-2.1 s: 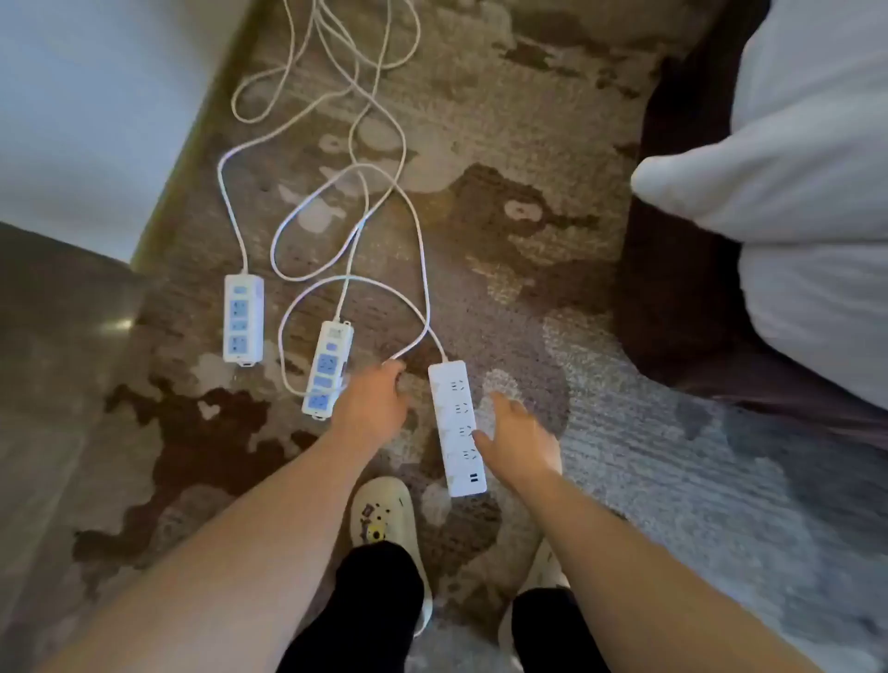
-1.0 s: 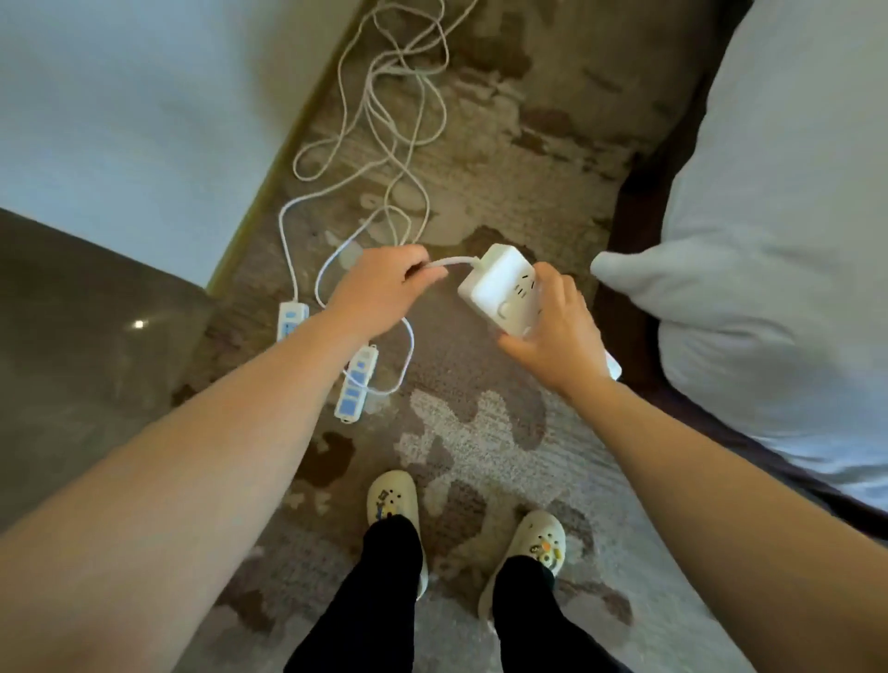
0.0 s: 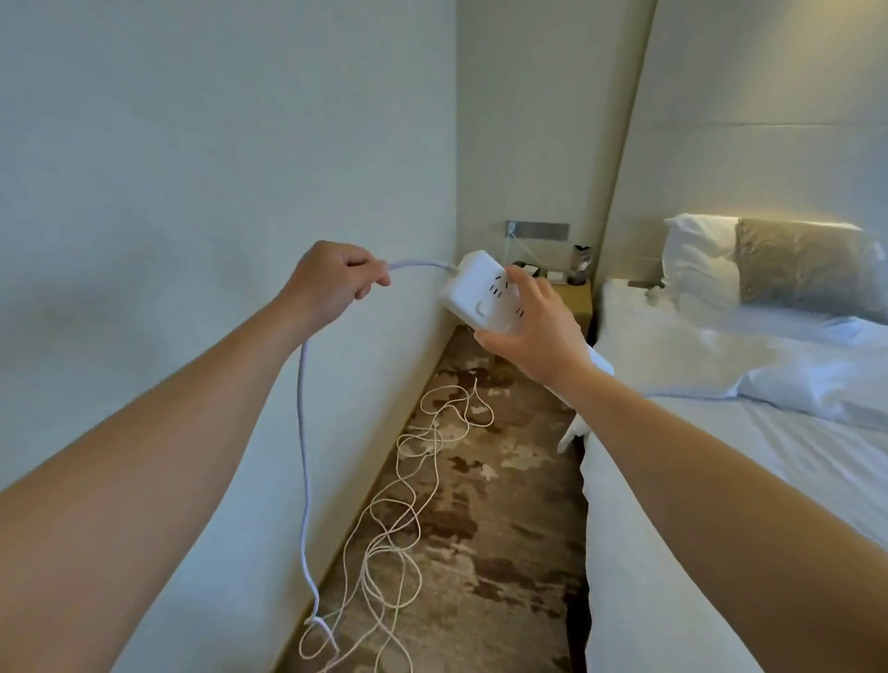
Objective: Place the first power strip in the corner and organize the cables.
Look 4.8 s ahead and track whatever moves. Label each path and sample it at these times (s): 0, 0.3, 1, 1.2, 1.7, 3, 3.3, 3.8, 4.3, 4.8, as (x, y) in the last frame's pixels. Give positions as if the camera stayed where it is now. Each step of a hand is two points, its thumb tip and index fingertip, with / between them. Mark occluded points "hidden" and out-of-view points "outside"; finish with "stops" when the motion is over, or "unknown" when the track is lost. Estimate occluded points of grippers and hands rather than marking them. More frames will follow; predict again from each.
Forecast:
white power strip with USB ports: (520, 316) (561, 150) (541, 153) (537, 152) (472, 186) (465, 272) (460, 315) (455, 347) stops
long white power strip cord: (302, 416) (385, 275) (446, 199) (451, 199) (431, 242) (443, 295) (443, 342) (439, 378) stops
left hand: (383, 266)/(387, 288) (437, 109)/(446, 126) (474, 81)/(481, 90) (476, 100)/(480, 109) (427, 178)/(432, 184) (440, 300)/(443, 303) (441, 345)/(442, 351) (438, 376)/(439, 380) stops
right hand: (479, 334)/(505, 272) (531, 146)/(567, 100) (523, 146)/(545, 119) (520, 147)/(538, 122) (462, 187)/(463, 170) (464, 284)/(448, 279) (459, 327)/(445, 324) (455, 359)/(442, 357) (455, 364)/(441, 362) (447, 369)/(442, 362)

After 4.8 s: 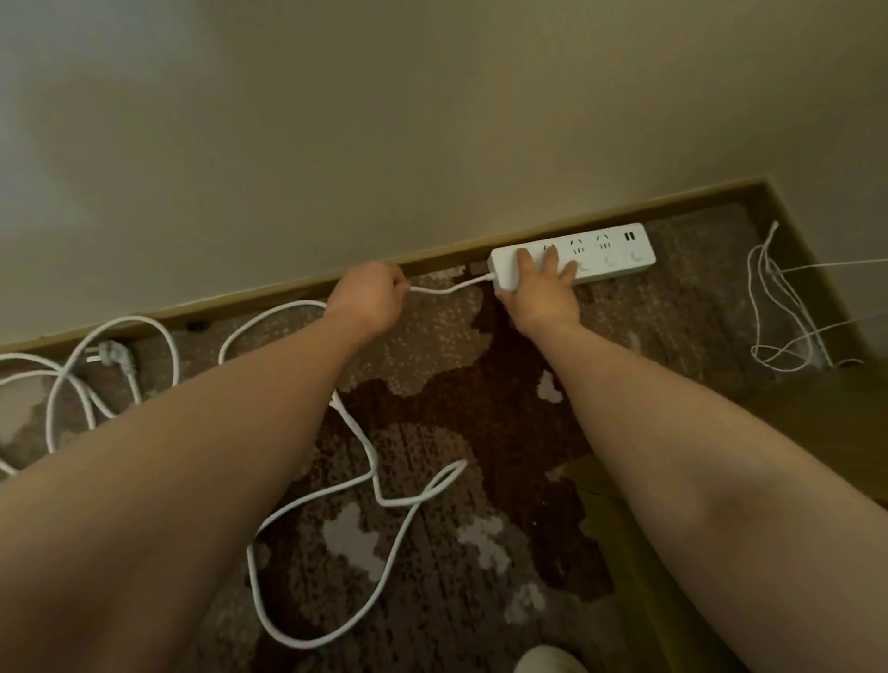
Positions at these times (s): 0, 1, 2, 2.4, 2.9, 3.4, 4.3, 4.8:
long white power strip cord: (408, 289) (332, 291) (289, 162) (302, 89) (371, 89) (393, 150) (432, 193) (487, 201)
left hand: (401, 280)/(403, 286) (324, 292)/(325, 316) (246, 160)/(263, 179) (185, 119)/(238, 149) (221, 221)/(254, 239) (364, 257)/(397, 274) (269, 287)/(271, 329) (278, 317)/(278, 343)
right hand: (499, 286)/(524, 248) (485, 315)/(494, 273) (325, 154)/(334, 200) (408, 119)/(404, 175) (518, 114)/(495, 148) (411, 151)/(363, 172) (448, 166)/(411, 174) (477, 164)/(472, 203)

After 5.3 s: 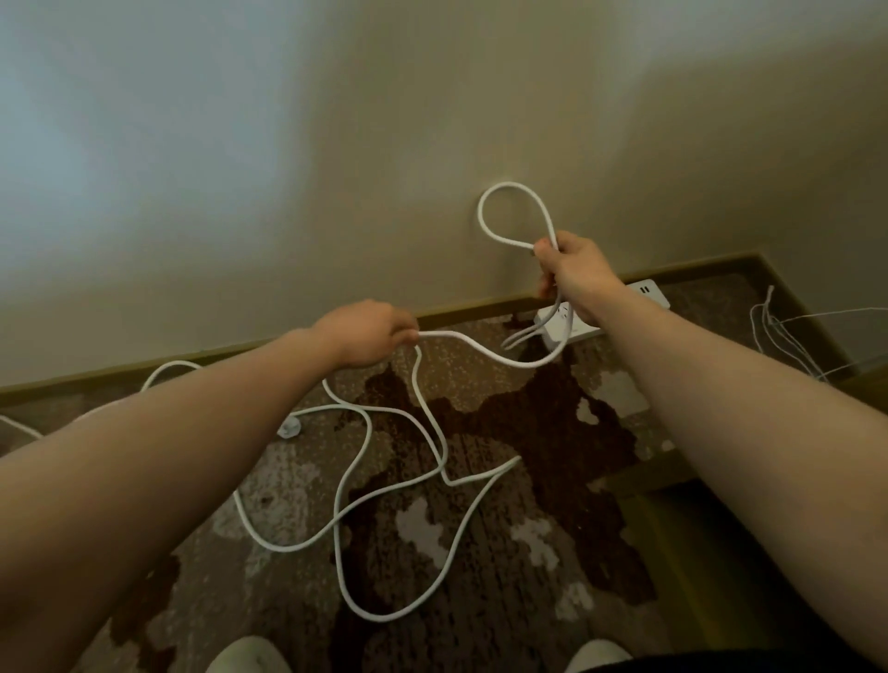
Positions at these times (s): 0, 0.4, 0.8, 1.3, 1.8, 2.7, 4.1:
long white power strip cord: (552, 264) (606, 257) (559, 263) (493, 270) (521, 275) (527, 237) (542, 275)
left hand: (416, 329)/(413, 341) (345, 332)/(340, 353) (452, 331)/(449, 338) (489, 295)/(482, 315) (384, 274)/(385, 293) (478, 196)/(488, 218) (525, 307)/(532, 329)
right hand: (540, 243)/(532, 255) (599, 234)/(593, 248) (541, 237)/(542, 256) (481, 251)/(483, 276) (519, 255)/(519, 282) (529, 237)/(526, 266) (535, 262)/(516, 290)

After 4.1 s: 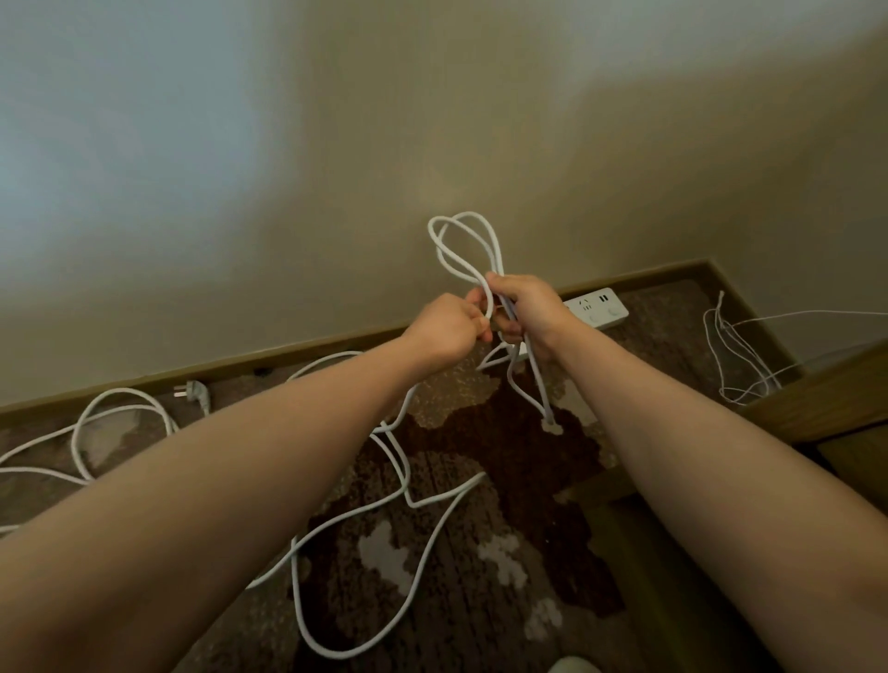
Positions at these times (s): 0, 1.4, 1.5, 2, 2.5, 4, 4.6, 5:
long white power strip cord: (495, 289) (546, 279) (547, 282) (557, 273) (550, 279) (482, 290) (526, 279) (488, 285)
left hand: (480, 321)/(487, 343) (364, 350)/(368, 363) (370, 368)/(369, 381) (379, 376)/(389, 374) (373, 393)/(376, 396) (386, 252)/(379, 275) (341, 298)/(348, 321) (442, 304)/(445, 323)
right hand: (489, 275)/(470, 304) (539, 252)/(535, 272) (539, 250)/(536, 272) (546, 252)/(544, 275) (543, 254)/(541, 275) (468, 279)/(478, 312) (518, 253)/(514, 288) (481, 264)/(473, 300)

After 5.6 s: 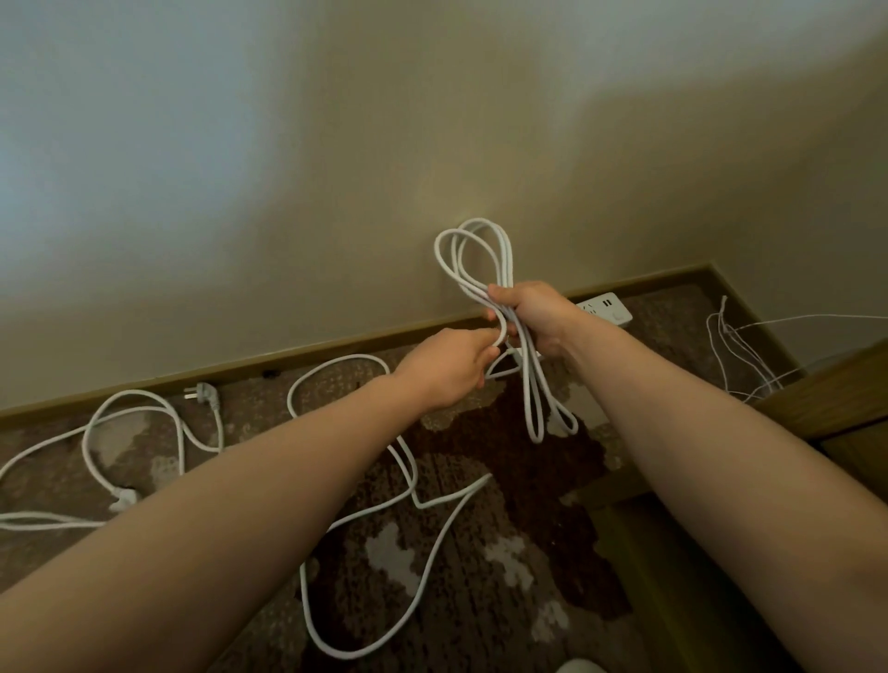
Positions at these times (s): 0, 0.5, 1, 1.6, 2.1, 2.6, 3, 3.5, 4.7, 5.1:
long white power strip cord: (502, 303) (519, 286) (537, 277) (524, 271) (549, 278) (501, 293) (498, 305) (495, 300) (563, 268) (535, 287)
left hand: (497, 345)/(504, 351) (456, 366)/(468, 378) (377, 367)/(379, 387) (366, 374)/(368, 379) (289, 368)/(286, 380) (473, 312)/(460, 325) (486, 297)/(465, 314) (399, 266)/(379, 281) (359, 303)/(360, 330) (407, 285)/(413, 306)
right hand: (487, 287)/(483, 311) (504, 266)/(499, 283) (523, 268)/(521, 284) (514, 268)/(513, 278) (541, 269)/(544, 278) (485, 289)/(481, 299) (473, 305)/(465, 310) (463, 312)/(480, 309) (555, 239)/(546, 268) (522, 262)/(514, 297)

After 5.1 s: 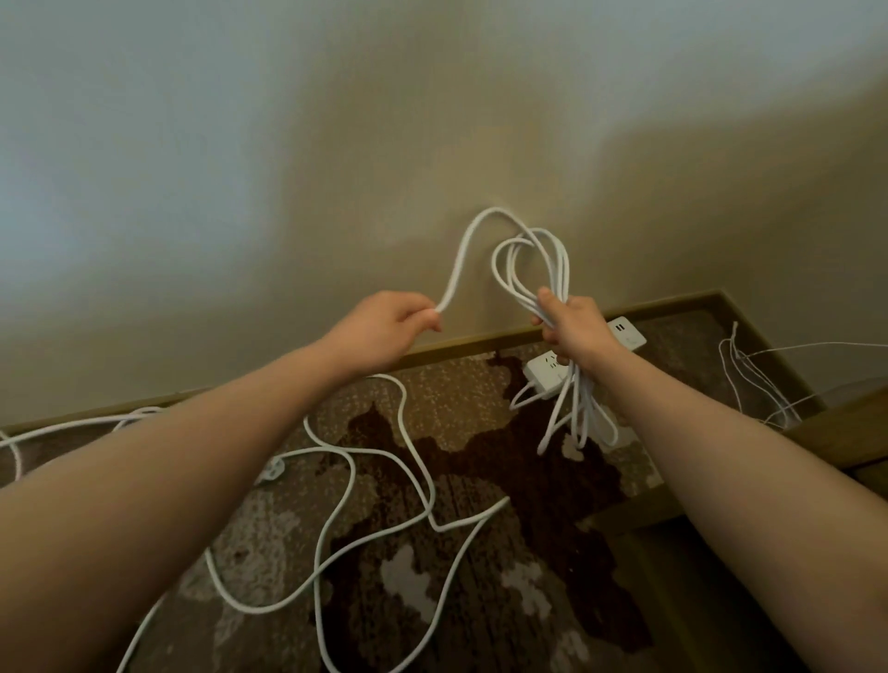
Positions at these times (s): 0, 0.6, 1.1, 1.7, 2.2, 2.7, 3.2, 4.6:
long white power strip cord: (558, 312) (535, 322) (529, 321) (539, 316) (564, 305) (559, 309) (551, 310) (525, 329)
left hand: (435, 309)/(440, 329) (509, 364)/(508, 389) (519, 374)/(512, 399) (491, 392)/(489, 416) (416, 393)/(426, 406) (392, 408)/(392, 416) (389, 386)/(391, 389) (462, 285)/(445, 298)
right hand: (542, 287)/(534, 321) (502, 326)/(505, 329) (505, 333)/(512, 336) (511, 301)/(519, 311) (543, 288)/(552, 300) (536, 294)/(542, 306) (526, 299)/(534, 308) (487, 321)/(500, 340)

